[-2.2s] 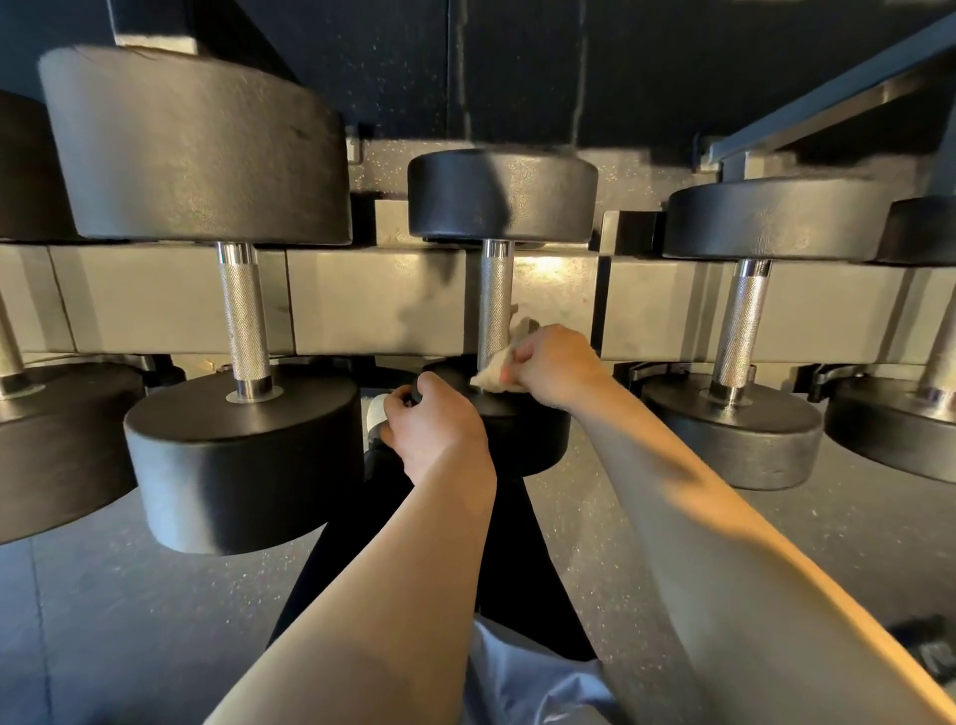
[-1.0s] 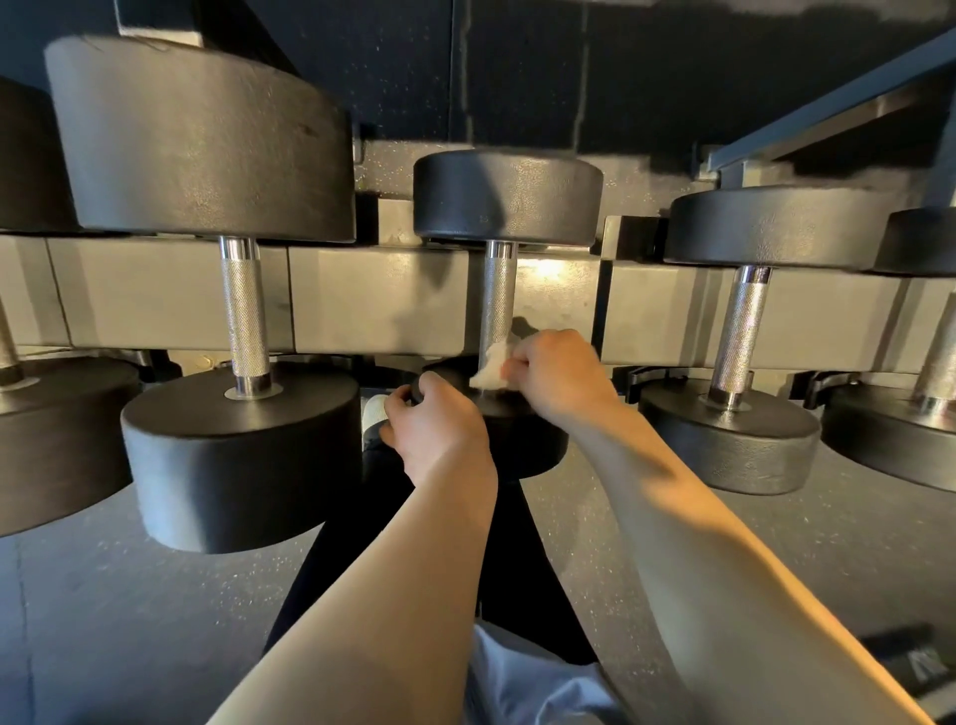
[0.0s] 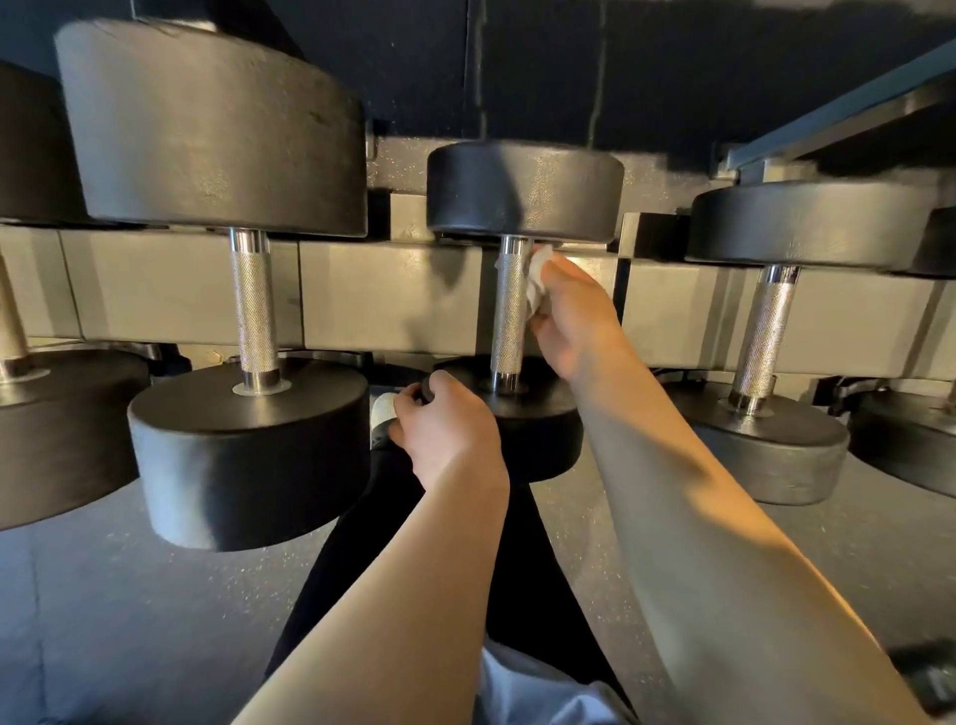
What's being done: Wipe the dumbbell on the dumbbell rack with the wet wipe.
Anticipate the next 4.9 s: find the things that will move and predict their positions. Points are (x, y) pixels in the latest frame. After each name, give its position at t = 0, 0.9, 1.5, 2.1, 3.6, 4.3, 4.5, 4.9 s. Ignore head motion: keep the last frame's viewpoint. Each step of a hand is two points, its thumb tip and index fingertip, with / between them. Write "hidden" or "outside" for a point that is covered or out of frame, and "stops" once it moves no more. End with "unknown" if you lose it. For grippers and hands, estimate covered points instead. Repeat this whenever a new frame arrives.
white wet wipe: (538, 278) (545, 260) (524, 347) (498, 322) (497, 311) (499, 285) (492, 321) (522, 263)
right hand: (531, 272)/(512, 268) (546, 271)/(541, 257) (525, 349)/(520, 353) (487, 339)/(476, 328) (527, 370)/(481, 330) (501, 320)/(489, 312) (496, 356)/(485, 351) (528, 280)/(522, 265)

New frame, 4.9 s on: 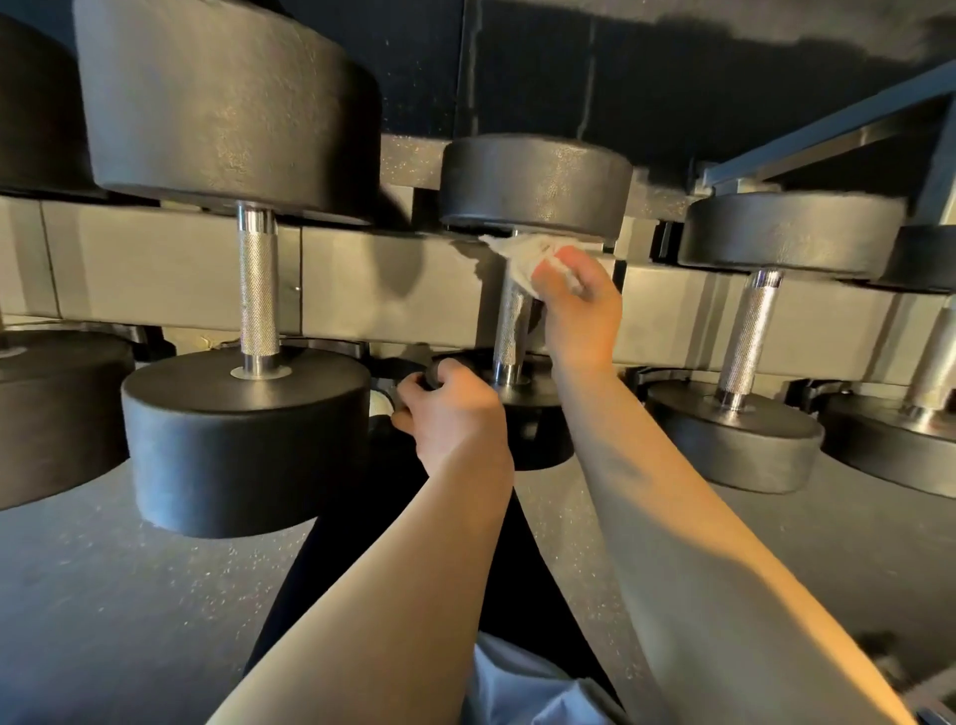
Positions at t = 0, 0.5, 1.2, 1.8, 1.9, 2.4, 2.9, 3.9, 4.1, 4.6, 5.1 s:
white wet wipe: (533, 257) (516, 248) (514, 245) (483, 242) (480, 240) (543, 263) (410, 399) outside outside outside outside
left hand: (434, 373)/(416, 376) (436, 373)/(417, 374) (437, 373)/(420, 375) (431, 372)/(413, 376) (431, 371)/(413, 375) (431, 373)/(415, 374) (351, 396)/(346, 368) outside outside outside outside
right hand: (537, 274)/(535, 258) (538, 235)/(524, 269) (528, 238)/(532, 262) (494, 253)/(504, 262) (495, 254)/(504, 257) (563, 274)/(564, 271) (435, 411)/(409, 381) outside outside outside outside

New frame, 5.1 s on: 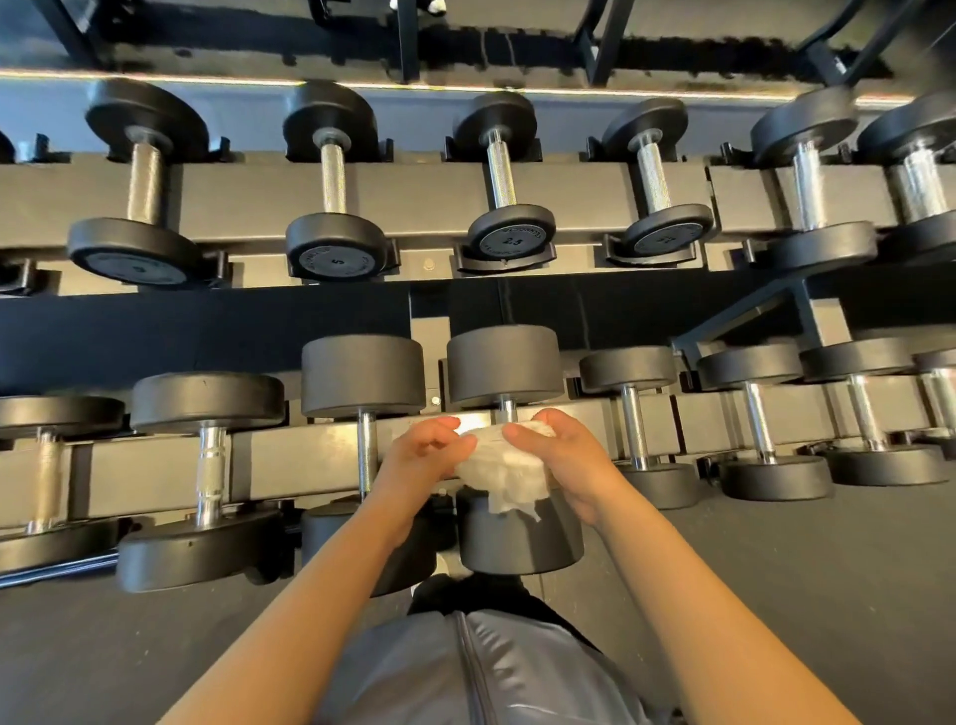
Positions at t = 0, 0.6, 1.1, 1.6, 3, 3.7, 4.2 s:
white wet wipe: (503, 466) (516, 487) (544, 417) (507, 435) (510, 461) (508, 472) (514, 470)
left hand: (475, 437)/(471, 451) (501, 475)/(493, 468) (481, 468)/(454, 490) (471, 471)/(456, 484) (468, 471)/(471, 482) (466, 480)/(472, 488) (464, 480)/(468, 490)
right hand: (502, 425)/(516, 430) (518, 473)/(533, 462) (539, 430)/(543, 425) (502, 445)/(493, 426) (510, 460)/(517, 453) (506, 475)/(517, 473) (511, 475)/(521, 464)

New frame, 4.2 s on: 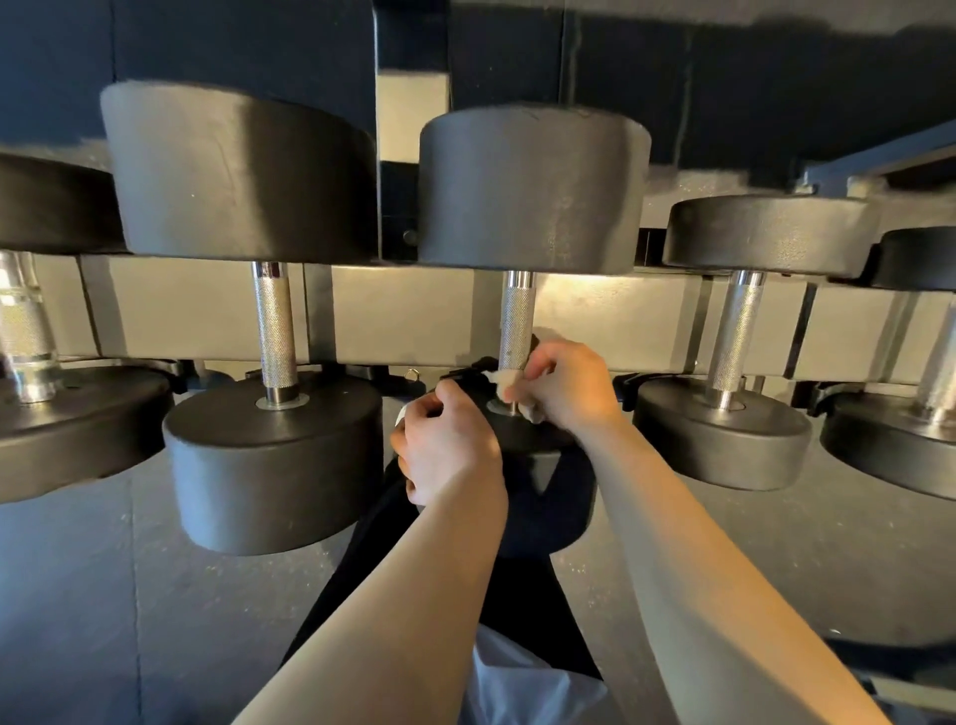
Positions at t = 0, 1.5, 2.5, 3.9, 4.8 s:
white wet wipe: (512, 387) (506, 289) (508, 373) (492, 404) (492, 312)
right hand: (507, 393)/(525, 382) (503, 299)/(496, 280) (492, 400)/(490, 387) (504, 406)/(486, 409) (505, 284)/(533, 291)

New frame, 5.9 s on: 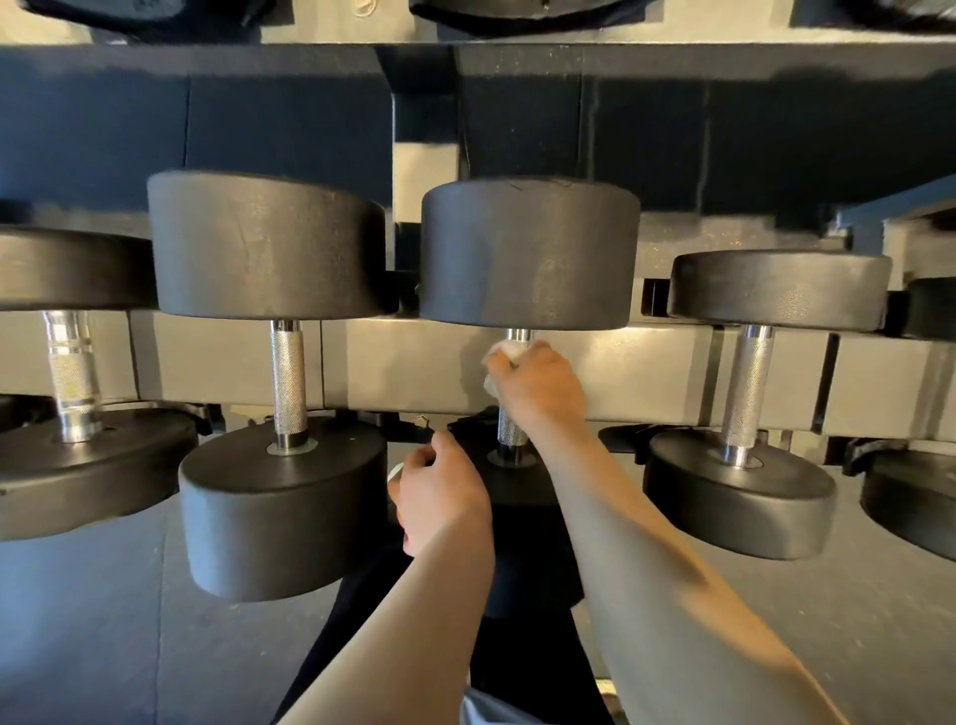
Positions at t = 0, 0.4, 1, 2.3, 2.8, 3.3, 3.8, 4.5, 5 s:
white wet wipe: (505, 362) (528, 433) (295, 431) (276, 446) (306, 410) (294, 367) (289, 332) (298, 388) (298, 340)
left hand: (428, 436)/(449, 447) (442, 434)/(447, 435) (217, 434)/(219, 426) (207, 428)/(223, 419) (201, 429)/(225, 420) (206, 427)/(228, 424) (202, 425)/(217, 429) (195, 423)/(211, 427) (192, 427)/(211, 433)
right hand: (497, 346)/(521, 362) (528, 449)/(531, 423) (282, 441)/(324, 426) (281, 447)/(290, 428) (284, 412)/(300, 427) (284, 378)/(309, 377) (276, 344)/(307, 352) (286, 410)/(324, 379) (280, 352)/(324, 325)

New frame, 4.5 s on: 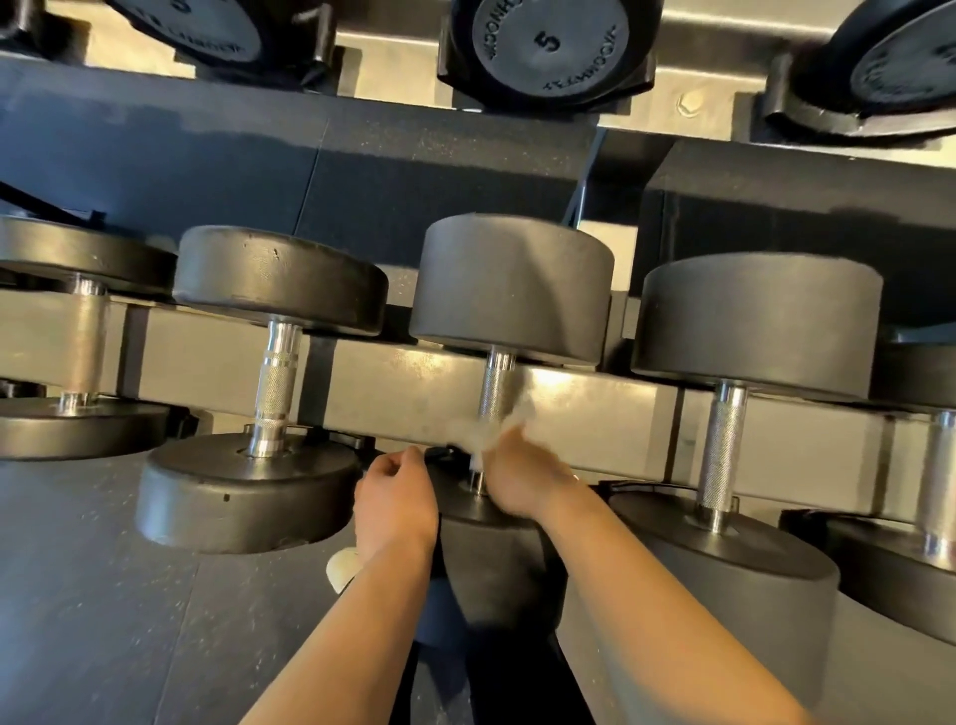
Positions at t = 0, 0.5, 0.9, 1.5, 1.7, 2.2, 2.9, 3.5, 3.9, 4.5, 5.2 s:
white wet wipe: (490, 428) (500, 380) (495, 393) (481, 440) (499, 373) (480, 408) (473, 401) (467, 437) (471, 452) (485, 462) (337, 457)
left hand: (406, 449)/(420, 455) (403, 452)/(425, 461) (408, 453)/(425, 459) (407, 457)/(421, 455) (407, 456)/(421, 453) (403, 460)/(419, 457) (406, 460)/(423, 467) (413, 460)/(423, 460) (415, 460)/(427, 464) (410, 459)/(425, 466) (205, 525)/(216, 513)
right hand: (486, 448)/(508, 422) (491, 389)/(517, 369) (503, 394)/(507, 392) (487, 430)/(499, 436) (494, 350)/(505, 362) (472, 394)/(483, 392) (459, 389)/(473, 387) (442, 447)/(456, 452) (467, 466)/(468, 437) (496, 491)/(468, 481) (299, 434)/(336, 430)

